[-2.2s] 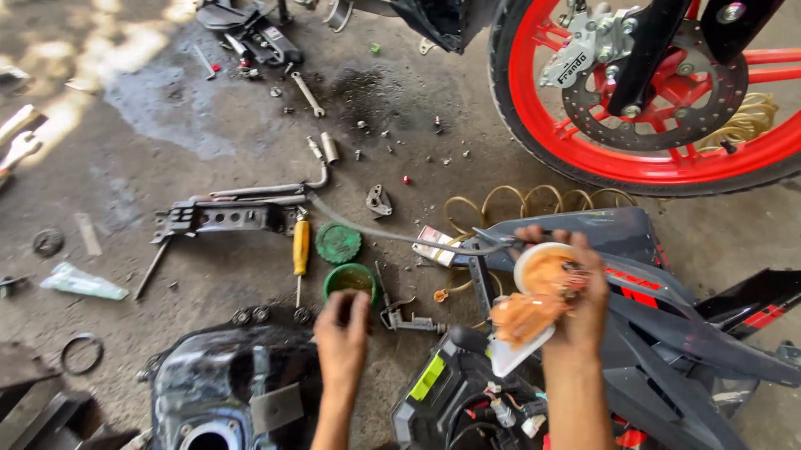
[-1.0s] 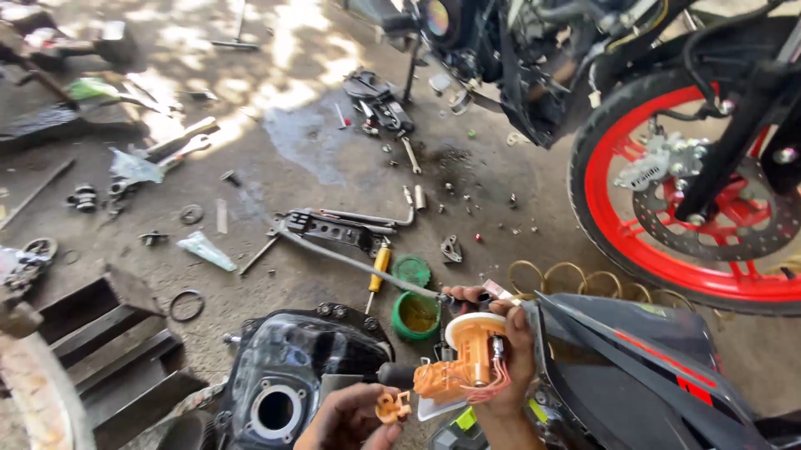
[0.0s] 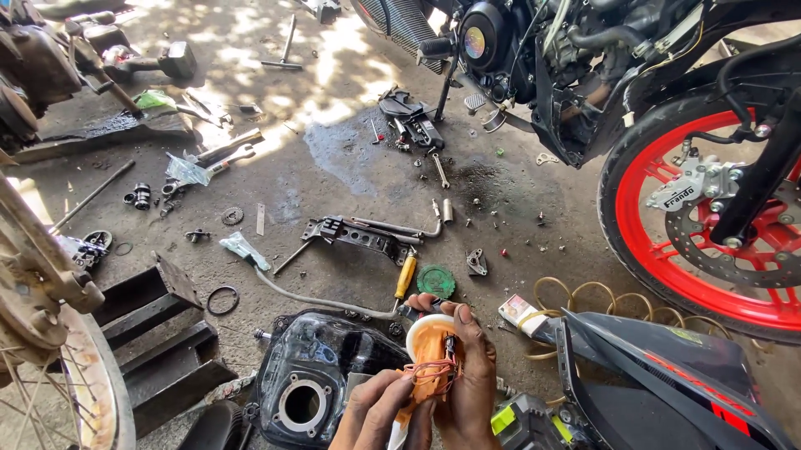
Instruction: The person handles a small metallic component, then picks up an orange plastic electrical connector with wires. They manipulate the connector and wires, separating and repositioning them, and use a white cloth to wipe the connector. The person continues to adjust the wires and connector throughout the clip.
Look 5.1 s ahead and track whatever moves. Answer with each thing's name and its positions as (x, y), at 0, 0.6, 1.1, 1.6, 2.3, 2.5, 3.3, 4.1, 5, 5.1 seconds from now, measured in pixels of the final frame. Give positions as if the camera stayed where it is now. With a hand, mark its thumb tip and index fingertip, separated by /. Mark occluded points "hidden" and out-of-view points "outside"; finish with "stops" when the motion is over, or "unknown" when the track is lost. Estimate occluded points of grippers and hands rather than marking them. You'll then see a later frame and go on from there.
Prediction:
orange fuel pump assembly with wires and hose: (431, 365) (435, 362) (434, 365) (432, 364) (428, 361) (428, 359) (422, 356) (421, 363) (422, 397) (416, 395)
left hand: (428, 406)/(411, 379) (431, 399)/(417, 379) (437, 400)/(431, 375) (411, 387)/(415, 374) (421, 401)/(386, 367) (413, 402)/(376, 362) (399, 393)/(362, 349) (404, 401)/(385, 375) (382, 424)/(384, 422) (376, 419)/(385, 417)
right hand: (463, 316)/(440, 313) (466, 319)/(443, 313) (466, 318)/(441, 316) (464, 323)/(444, 316) (465, 330)/(452, 320) (461, 333)/(452, 320) (452, 325)/(443, 316) (453, 337)/(446, 325) (482, 396)/(465, 374) (471, 374)/(455, 361)

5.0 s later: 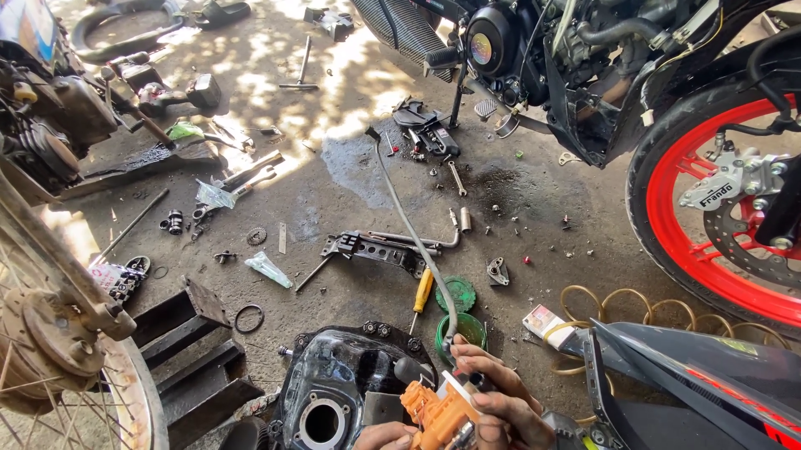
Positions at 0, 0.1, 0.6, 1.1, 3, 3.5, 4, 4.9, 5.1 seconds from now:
orange fuel pump assembly with wires and hose: (441, 415) (433, 413) (409, 409) (407, 410) (473, 421) (469, 410) (498, 416) (499, 449) (500, 447)
left hand: (406, 440)/(408, 437) (399, 435)/(409, 432) (394, 442)/(393, 407) (406, 448)/(387, 412) unknown
right hand: (491, 422)/(473, 398) (478, 398)/(462, 384) (433, 372)/(430, 358) (426, 377)/(427, 363) (518, 382)/(498, 385) (487, 437)/(479, 376) (515, 426)/(508, 381) outside/(512, 444) outside/(511, 446)

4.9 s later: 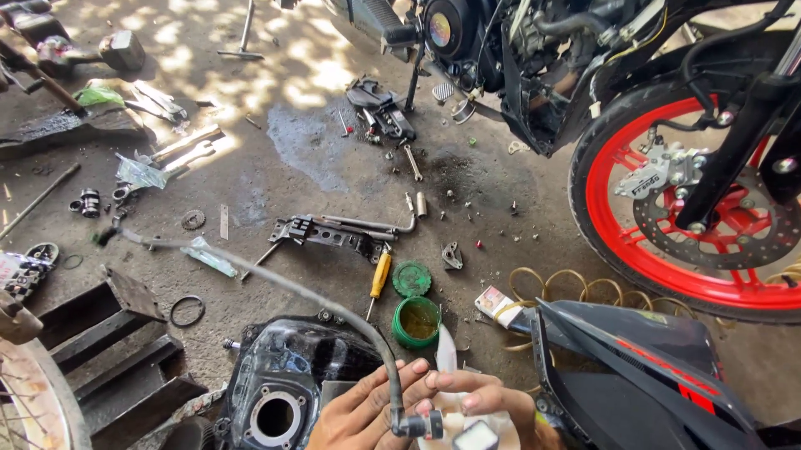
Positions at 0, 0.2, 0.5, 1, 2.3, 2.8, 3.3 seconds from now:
orange fuel pump assembly with wires and hose: (463, 427) (464, 426) (465, 425) (453, 417) (442, 368) (444, 360) (448, 363)
left hand: (423, 424)/(431, 399) (422, 427)/(438, 400) (420, 424)/(440, 398) (421, 435)/(438, 416) (427, 411)/(423, 333) (414, 377)/(417, 369) (438, 368)/(454, 352)
right hand: (479, 441)/(476, 421) outside/(476, 424) outside/(486, 422) outside/(485, 433) (441, 401)/(444, 364) (445, 380)/(439, 345) (479, 363)/(464, 335)

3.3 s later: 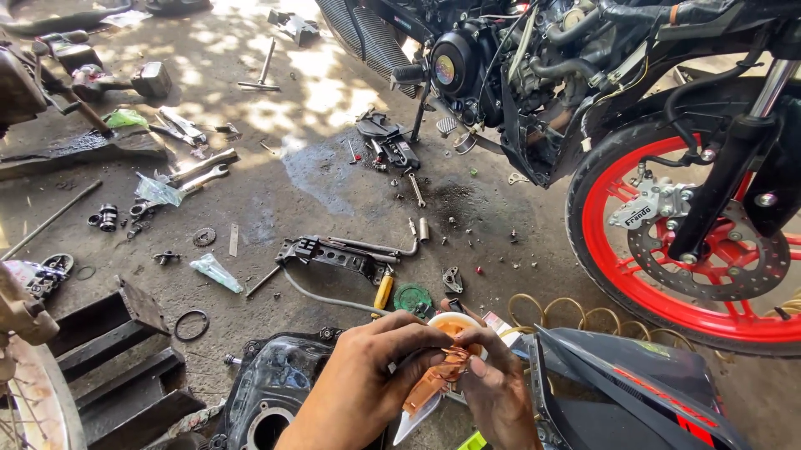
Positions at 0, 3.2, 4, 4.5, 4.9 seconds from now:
orange fuel pump assembly with wires and hose: (441, 363) (465, 361) (351, 385) (286, 405) (302, 411)
left hand: (431, 363)/(445, 348) (345, 433)/(354, 434) (322, 403)/(337, 368) (236, 419)/(261, 394) (263, 443)/(275, 417)
right hand: (471, 367)/(456, 340) (513, 389)/(492, 369) outside/(362, 372) outside/(322, 375) outside/(324, 378)

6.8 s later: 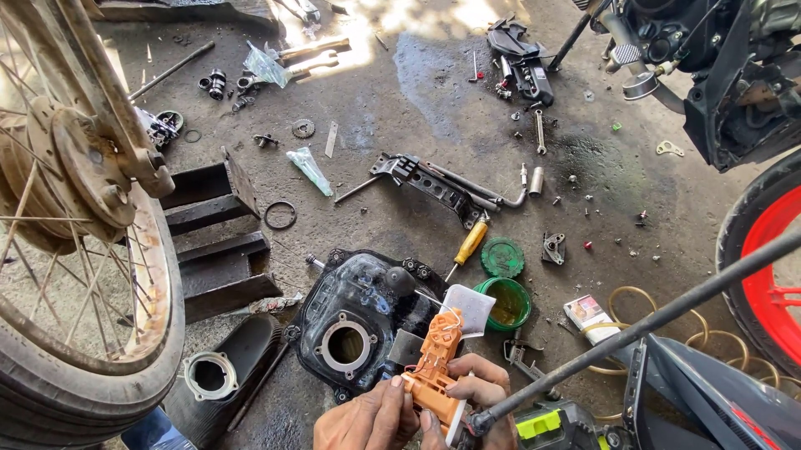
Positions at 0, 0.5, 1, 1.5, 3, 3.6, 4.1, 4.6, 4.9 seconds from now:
orange fuel pump assembly with wires and hose: (434, 375) (438, 367) (441, 365) (448, 363) (455, 369) (457, 369) (459, 353) (469, 347) (480, 346)
left hand: (416, 408)/(400, 379) (408, 393)/(402, 373) (409, 399)/(402, 369) (411, 391)/(409, 369) (435, 401)/(427, 365) (393, 404)/(397, 352) (424, 380)/(423, 347) (433, 370)/(435, 349) (432, 362)/(438, 352)
right hand: (426, 412)/(455, 391) (432, 412)/(456, 384) (427, 411)/(449, 378) (432, 413)/(456, 378) (467, 414)/(483, 367) (476, 411)/(486, 367) (469, 392)/(488, 357) (478, 388)/(500, 357) (491, 390)/(513, 354)

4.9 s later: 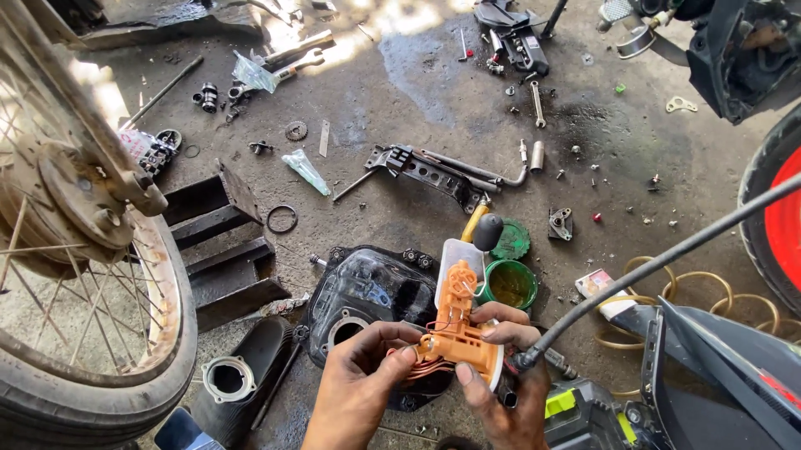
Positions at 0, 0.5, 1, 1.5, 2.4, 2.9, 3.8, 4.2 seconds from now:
orange fuel pump assembly with wires and hose: (457, 333) (457, 336) (454, 341) (452, 346) (450, 356) (453, 372) (456, 382) (458, 377)
left hand: (411, 353)/(419, 341) (410, 355)/(419, 338) (421, 368)/(421, 339) (412, 365)/(418, 358) (408, 376)/(415, 364) (407, 388)/(416, 373) (419, 412)/(427, 391) (420, 413)/(422, 391)
right hand: (467, 376)/(486, 338) (460, 378)/(484, 351) (463, 383)/(485, 355) (458, 388)/(478, 363) (452, 396)/(472, 382) (444, 408)/(477, 408) (447, 404)/(472, 389) (455, 409)/(485, 413)

